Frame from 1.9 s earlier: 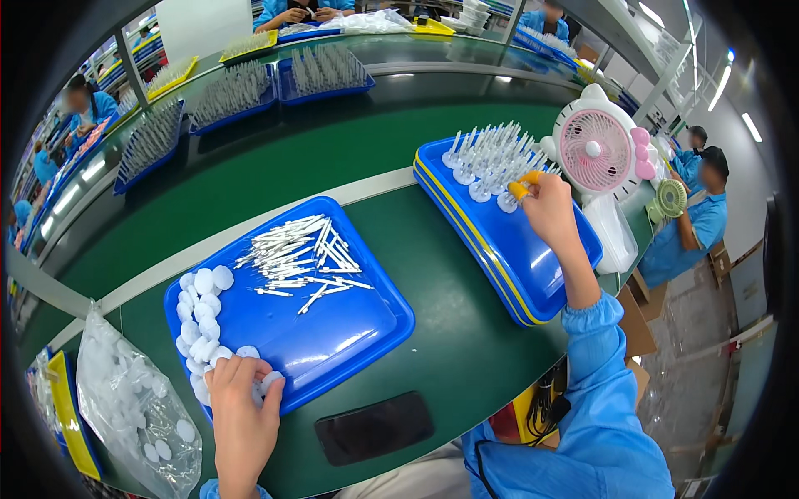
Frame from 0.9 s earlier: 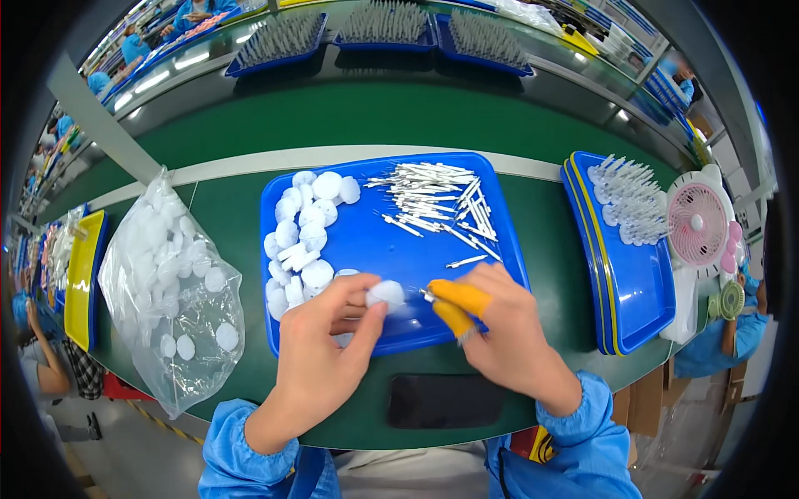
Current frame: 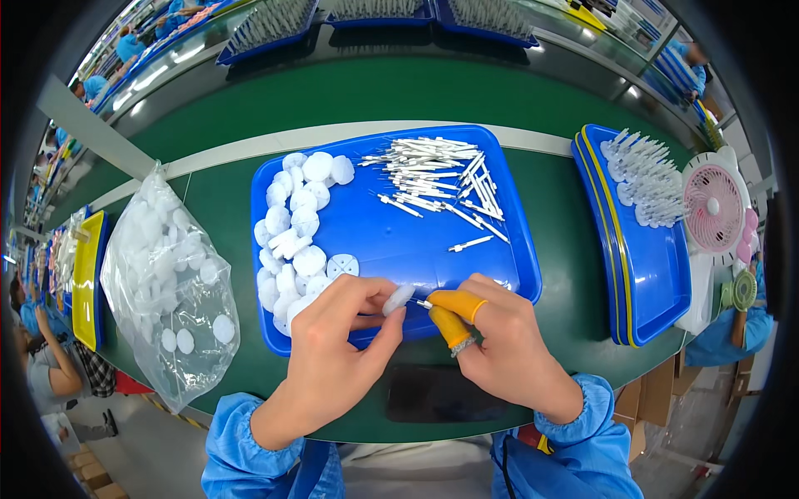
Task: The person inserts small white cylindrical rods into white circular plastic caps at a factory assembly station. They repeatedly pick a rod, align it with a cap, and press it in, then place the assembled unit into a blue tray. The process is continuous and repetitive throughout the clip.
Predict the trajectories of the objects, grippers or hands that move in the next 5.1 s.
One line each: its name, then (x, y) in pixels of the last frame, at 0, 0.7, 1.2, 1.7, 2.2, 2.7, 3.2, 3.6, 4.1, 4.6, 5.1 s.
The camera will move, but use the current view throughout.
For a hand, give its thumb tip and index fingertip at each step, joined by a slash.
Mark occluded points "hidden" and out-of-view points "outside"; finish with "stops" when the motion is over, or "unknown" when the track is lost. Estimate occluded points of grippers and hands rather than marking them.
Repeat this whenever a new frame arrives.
small white rod: (424, 303) (414, 313) (415, 323) (429, 324) (424, 313) (427, 319) (421, 311) (420, 316) (418, 321) stops
small white rod: (472, 243) (472, 243) (451, 262) (423, 306) (425, 301) (426, 300) (421, 305) (416, 309) (418, 317) (419, 326) (425, 326)
small white rod: (492, 228) (492, 228) (492, 228) (492, 228) (492, 228) (492, 228) (492, 228) (492, 228) (492, 228) (451, 264) (420, 302)
left hand: (398, 314)/(395, 294) (403, 329)/(402, 310) (388, 305)/(393, 289) (396, 310)/(394, 294) (394, 311)/(386, 300) (386, 313)/(382, 298) (397, 312)/(394, 294) (404, 318)/(395, 303) (401, 325)/(399, 305) (387, 307)/(387, 295) (393, 308)/(391, 292)
right hand: (455, 342)/(437, 308) (437, 340)/(418, 314) (478, 278)/(463, 254) (461, 331)/(432, 304) (456, 342)/(437, 308) (457, 340)/(437, 304) (453, 323)/(432, 304) (448, 344)/(427, 312) (440, 337)/(424, 314) (478, 291)/(470, 269) (463, 341)/(440, 310)

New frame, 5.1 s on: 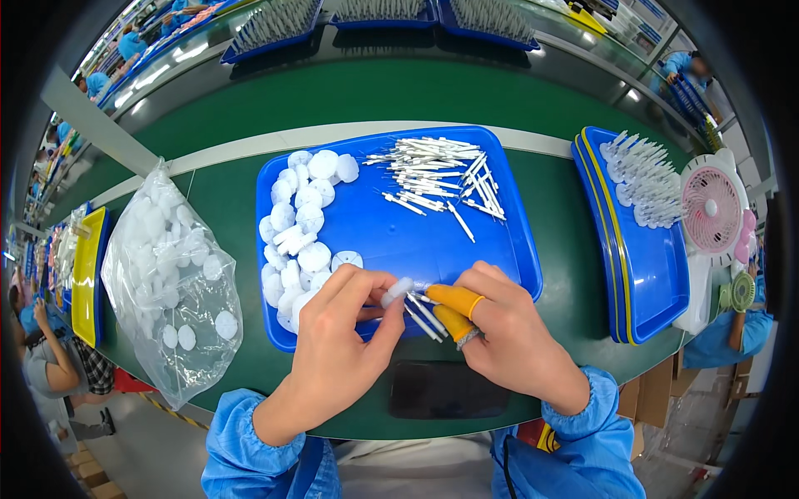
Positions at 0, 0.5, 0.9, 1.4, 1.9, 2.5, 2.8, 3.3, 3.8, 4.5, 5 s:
white round plastic cap: (397, 292) (401, 301) (396, 285) (398, 294) (399, 293) (405, 300) (413, 286) (410, 292) (415, 298) (420, 305) (421, 306)
small white rod: (423, 298) (414, 306) (427, 305) (432, 329) hidden hidden hidden hidden hidden hidden hidden
small white rod: (461, 222) (461, 222) (461, 222) (417, 309) (418, 296) (415, 306) hidden hidden hidden hidden hidden
left hand: (397, 304)/(395, 288) (403, 316)/(397, 297) (395, 301)/(392, 283) (395, 306)/(388, 290) (397, 307)/(391, 291) (404, 319)/(397, 296) (412, 315)/(403, 273) (402, 323)/(400, 266) (407, 328)/(407, 269) (421, 334)/(415, 271) (419, 334)/(414, 272)
right hand: (465, 337)/(443, 306) (446, 343)/(432, 320) (453, 264)/(449, 249) (454, 330)/(427, 298) (455, 321)/(431, 295) (443, 336)/(426, 313) (458, 324)/(440, 287) (468, 342)/(434, 302) (471, 343)/(437, 297) (476, 337)/(446, 299) (473, 335)/(444, 297)

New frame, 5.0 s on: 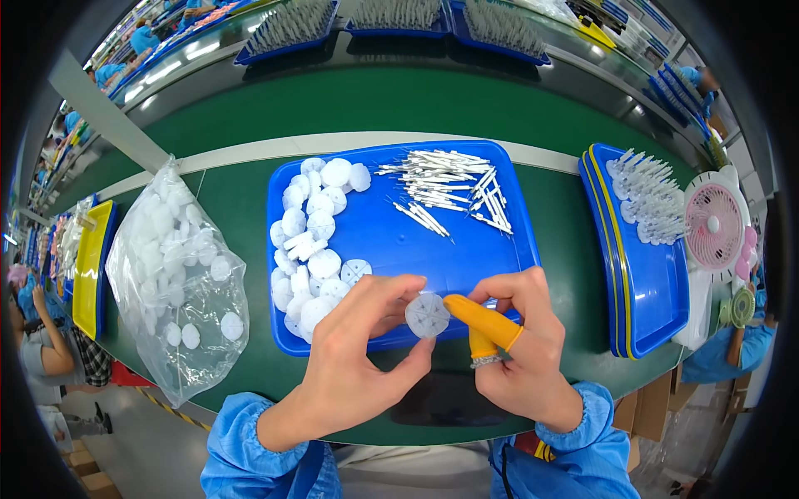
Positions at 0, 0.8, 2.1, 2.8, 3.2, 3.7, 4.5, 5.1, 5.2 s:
white round plastic cap: (427, 316) (434, 323) (577, 282) (635, 233) stops
white round plastic cap: hidden hidden hidden (361, 282) (367, 279) (372, 278) (367, 266) (407, 297) (408, 299)
small white rod: hidden hidden hidden hidden hidden (434, 278) (426, 290) (422, 316) (427, 314)
left hand: (424, 342)/(422, 282) (430, 349)/(432, 286) (373, 306)/(370, 261) (361, 292)/(359, 267) (374, 282)/(361, 278) (374, 277)/(368, 264) (364, 271)/(361, 259) (404, 307)/(403, 289) (404, 311)/(404, 294)
right hand: (477, 345)/(450, 307) (477, 349)/(446, 318) (597, 287)/(602, 269) (652, 231)/(656, 220) (426, 240)/(437, 224) (463, 288)/(451, 268) (460, 300)/(451, 283) (448, 341)/(429, 311) (453, 340)/(431, 309)

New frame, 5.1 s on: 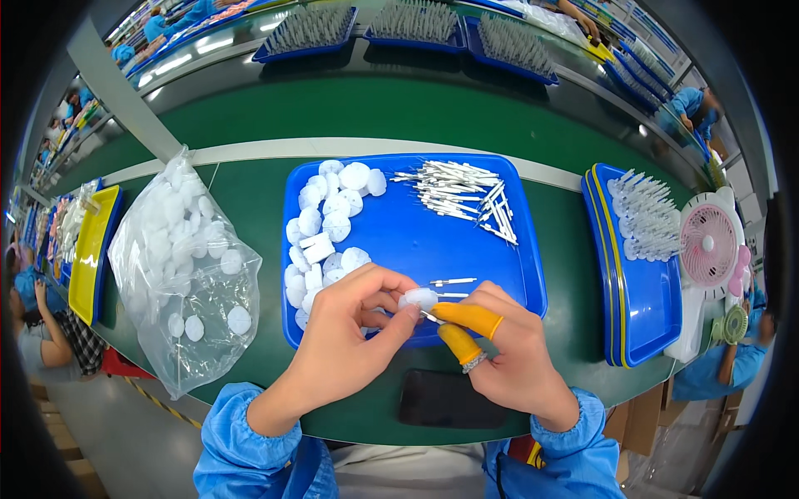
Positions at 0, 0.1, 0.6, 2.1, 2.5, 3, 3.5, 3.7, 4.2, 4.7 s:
white round plastic cap: (418, 299) (419, 301) (414, 300) (412, 300) (412, 302) (414, 309) (401, 290) (408, 296) (411, 301) (416, 309)
small white rod: (432, 318) (436, 316) (435, 308) (434, 335) (434, 311) (428, 316) (422, 322) (432, 329) stops
small white rod: (452, 294) (452, 294) (452, 294) (428, 316) (433, 304) (426, 314) (428, 318) (439, 324) stops
small white rod: (454, 281) (454, 281) (454, 281) (454, 281) (454, 281) (454, 281) (444, 281) (437, 307) (433, 306) (426, 313)
left hand: (415, 309)/(415, 292) (414, 313)/(416, 297) (412, 317)/(410, 300) (407, 311)/(411, 294) (413, 316)/(406, 302) (412, 325)/(410, 309) (394, 301)/(397, 287) (403, 306)/(404, 291) (410, 312)/(406, 300) (411, 324)/(410, 307)
right hand: (455, 343)/(440, 313) (459, 342)/(441, 312) (466, 349)/(454, 319) (466, 348)/(439, 315) (468, 342)/(448, 311) (454, 352)/(451, 338) (472, 295)/(461, 279) (465, 331)/(447, 302) (464, 331)/(443, 305) (456, 342)/(435, 316)

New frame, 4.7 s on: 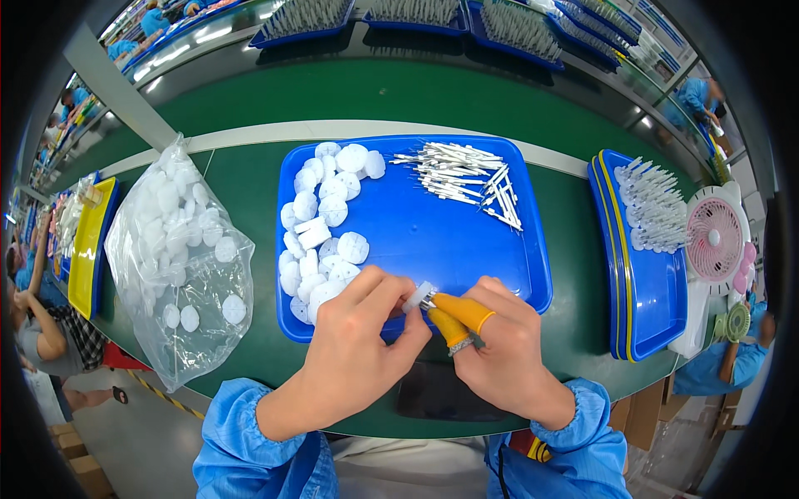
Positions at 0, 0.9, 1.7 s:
white round plastic cap: (418, 297) (409, 283) (419, 289)
small white rod: (428, 301) (444, 308) hidden
small white rod: hidden (457, 286) (433, 294)
left hand: (413, 312)/(411, 294) (411, 293)/(403, 284) (415, 304)/(409, 290)
right hand: (459, 332)/(438, 305) (482, 316)/(467, 286) (465, 337)/(453, 313)

